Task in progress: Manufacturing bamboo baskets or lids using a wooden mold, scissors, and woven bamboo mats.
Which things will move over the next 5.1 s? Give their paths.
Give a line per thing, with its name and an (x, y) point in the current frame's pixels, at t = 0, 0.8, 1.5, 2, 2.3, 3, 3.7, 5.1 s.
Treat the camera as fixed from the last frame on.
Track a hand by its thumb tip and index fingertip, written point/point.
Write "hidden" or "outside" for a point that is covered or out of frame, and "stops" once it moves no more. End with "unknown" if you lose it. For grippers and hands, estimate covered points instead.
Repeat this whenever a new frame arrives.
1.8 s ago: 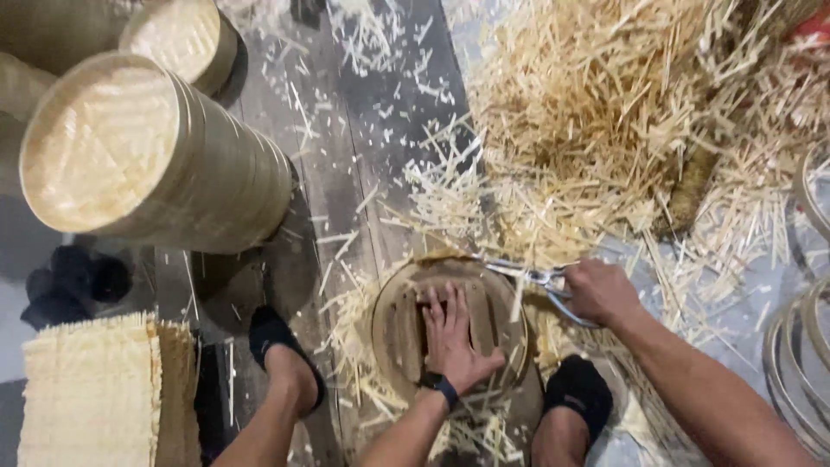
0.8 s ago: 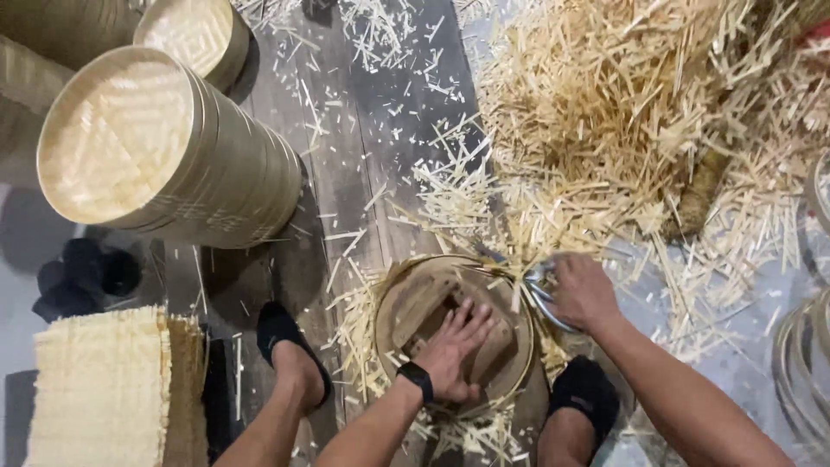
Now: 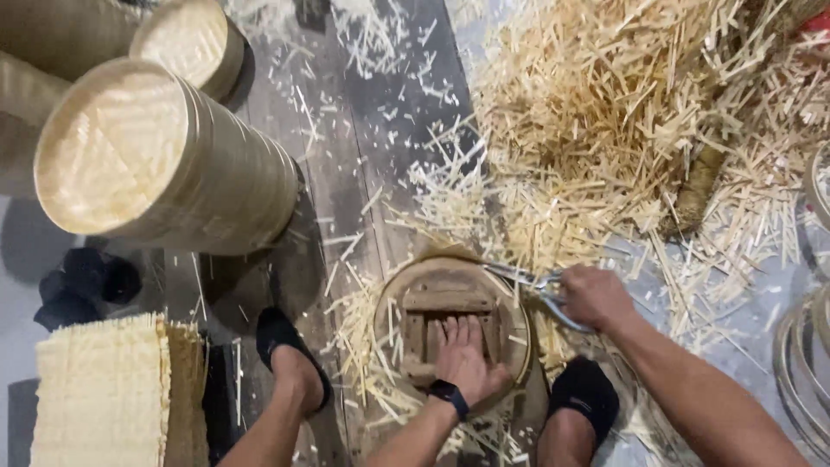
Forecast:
large metal scissors: (538, 283) (525, 272) (552, 269) (535, 280) (567, 264) (567, 281) (606, 256) (604, 263)
round wooden mold: (451, 333) (458, 331) (456, 338) (460, 343) (459, 339) (467, 344) (472, 350) (471, 329)
round woven bamboo tray: (451, 333) (458, 331) (456, 338) (460, 343) (459, 339) (467, 344) (472, 351) (471, 329)
left hand: (502, 367)/(467, 316) (463, 368)/(479, 329) (452, 389)/(476, 355) (454, 400)/(478, 364) (480, 396)/(479, 358) (509, 325)/(437, 296) (492, 312)/(477, 294) (389, 356)/(391, 353)
right hand: (559, 297)/(567, 293) (547, 280)/(554, 273) (563, 289)/(575, 265) (551, 296)/(562, 280) (570, 284)/(593, 260) (575, 293)/(591, 294) (598, 285)/(637, 268) (544, 334)/(554, 336)

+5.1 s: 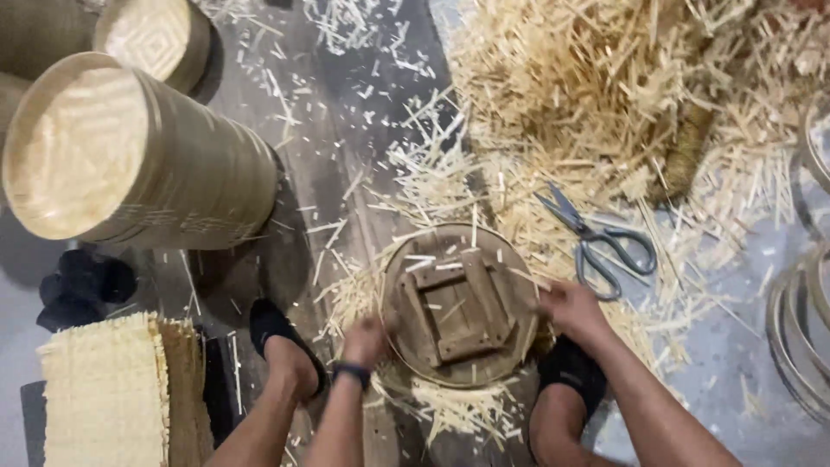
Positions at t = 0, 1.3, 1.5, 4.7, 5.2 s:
round wooden mold: (460, 306) (538, 308) (459, 291) (403, 319) hidden
round woven bamboo tray: (460, 306) (358, 230) (385, 260) (53, 163) (53, 163)
woven bamboo mat: (104, 393) (104, 393) (104, 393) hidden (442, 290)
left hand: (386, 340)/(388, 337) (277, 230)/(298, 252) (292, 221)/(304, 223) unknown
right hand: (535, 307)/(546, 308) (601, 326)/(578, 308) (541, 278)/(504, 274) unknown

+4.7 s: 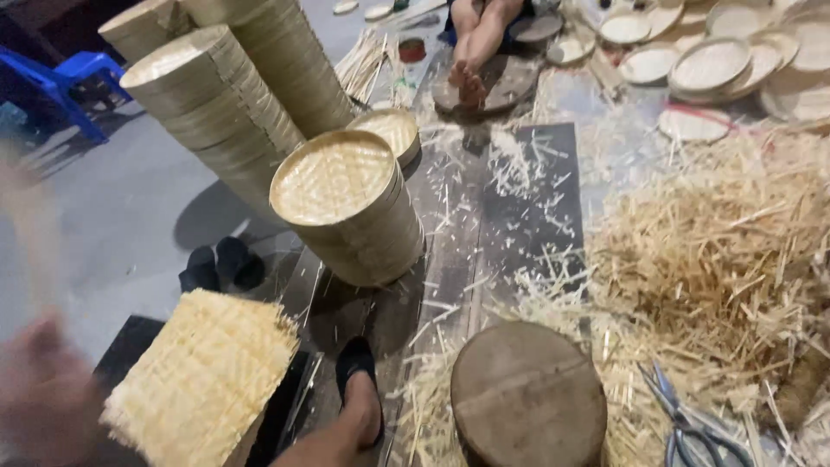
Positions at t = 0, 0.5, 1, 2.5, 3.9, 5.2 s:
woven bamboo mat: hidden (540, 399) (533, 400) (516, 386) (536, 393) (536, 393)
thin bamboo hoop: hidden hidden hidden hidden (615, 366) (549, 351)

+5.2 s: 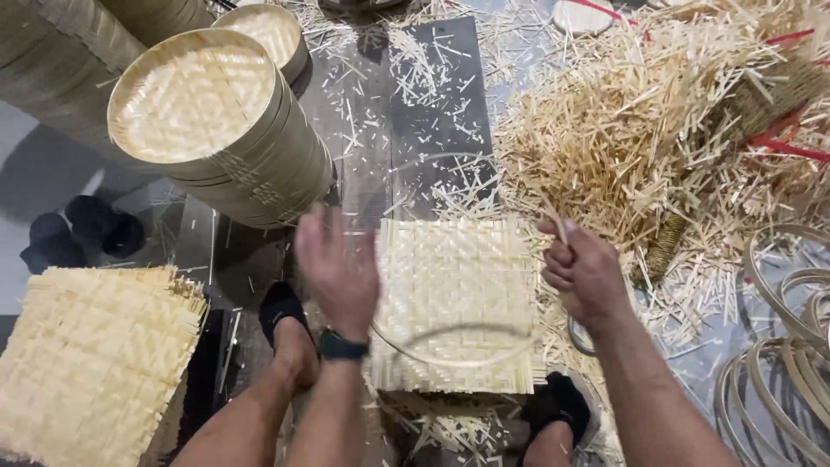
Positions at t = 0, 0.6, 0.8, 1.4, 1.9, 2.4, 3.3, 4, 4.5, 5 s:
woven bamboo mat: (455, 305) (455, 305) (455, 305) (455, 305) (455, 305) (453, 304) (456, 283) (457, 284) (448, 289) (427, 285)
thin bamboo hoop: (460, 259) (453, 269) (449, 288) (452, 306) (457, 310) (454, 317) (456, 288) (456, 289) (447, 293) (427, 288)
left hand: (412, 251)/(415, 250) (353, 255)/(367, 267) (361, 277)/(363, 274) (380, 301)/(375, 296) (387, 303)/(381, 301) (408, 274)/(397, 253) (439, 218)/(433, 232) (443, 209)/(431, 219) (395, 238)/(390, 246) (323, 256)/(327, 269)
right hand: (568, 218)/(539, 230) (537, 245)/(532, 246) (524, 277)/(525, 261) (520, 297)/(527, 292) (525, 299)/(533, 295) (482, 319)/(497, 287) (457, 218)/(456, 219) (498, 223)/(499, 247) (487, 219)/(490, 226) (661, 247)/(663, 244)

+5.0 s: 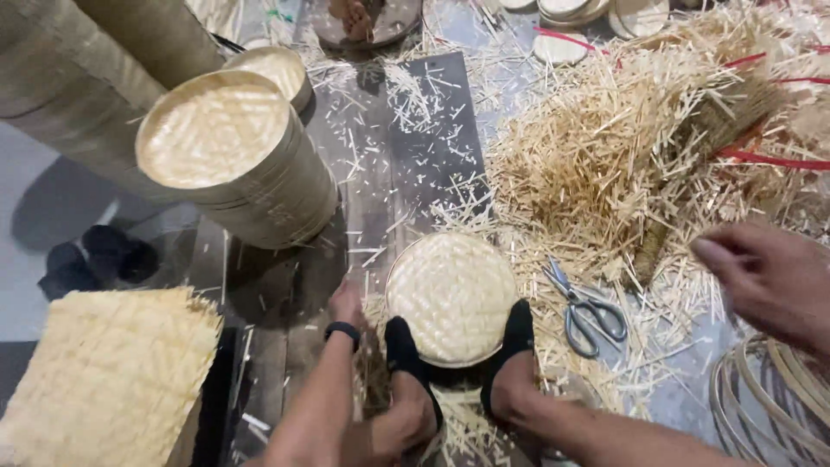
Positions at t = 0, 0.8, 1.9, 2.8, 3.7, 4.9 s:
large metal scissors: (575, 301) (575, 301) (599, 345) (566, 316) (561, 309) (555, 324)
round wooden mold: hidden hidden (479, 315) (478, 321) (480, 324) (481, 333)
woven bamboo mat: (451, 298) (467, 317) (475, 320) (473, 327) (473, 329) (475, 338)
thin bamboo hoop: (451, 301) (467, 319) (475, 320) (473, 327) (473, 329) (475, 338)
left hand: (350, 267)/(354, 281) (388, 292)/(404, 307) (526, 324)/(499, 278) (518, 341)/(506, 288) (528, 333)/(486, 299) (519, 372)/(496, 321)
right hand: (694, 251)/(696, 248) (537, 306)/(541, 320) (600, 376)/(608, 365) (574, 331)/(587, 328) (565, 318)/(583, 313) (567, 343)/(581, 340)

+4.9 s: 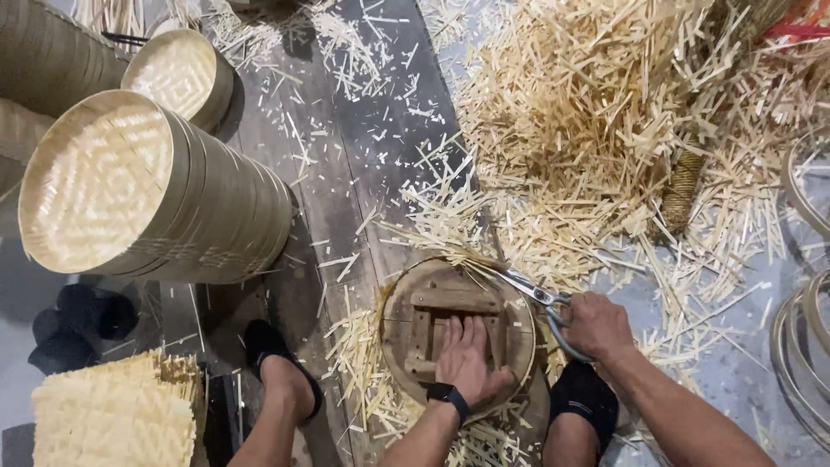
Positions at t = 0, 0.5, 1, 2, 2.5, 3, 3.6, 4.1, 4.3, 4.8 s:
large metal scissors: (543, 300) (550, 286) (545, 287) (511, 276) (511, 278) (522, 283) (539, 291) (534, 290) (514, 281) (509, 281)
round wooden mold: (458, 333) (461, 335) (458, 341) (455, 342) (454, 347) (454, 341) (453, 349) (456, 352) (452, 349) (453, 359)
woven bamboo mat: (458, 333) (461, 335) (458, 341) (455, 342) (454, 347) (454, 341) (453, 349) (456, 352) (452, 349) (453, 359)
thin bamboo hoop: (458, 333) (461, 335) (458, 341) (455, 342) (454, 347) (454, 341) (453, 349) (456, 352) (452, 349) (453, 359)
left hand: (507, 371)/(474, 315) (496, 389)/(478, 326) (498, 343)/(451, 298) (495, 383)/(470, 308) (476, 404)/(478, 327) (506, 350)/(449, 316) (494, 391)/(461, 328) (470, 413)/(471, 346) (462, 416)/(469, 349) (446, 427)/(474, 357)
right hand: (560, 318)/(578, 309) (560, 296)/(579, 289) (551, 294)/(570, 275) (531, 288)/(545, 283) (529, 290)/(547, 280) (532, 299)/(554, 286) (542, 306)/(568, 298) (545, 303)/(562, 284) (537, 299)/(549, 282) (529, 288)/(536, 276)

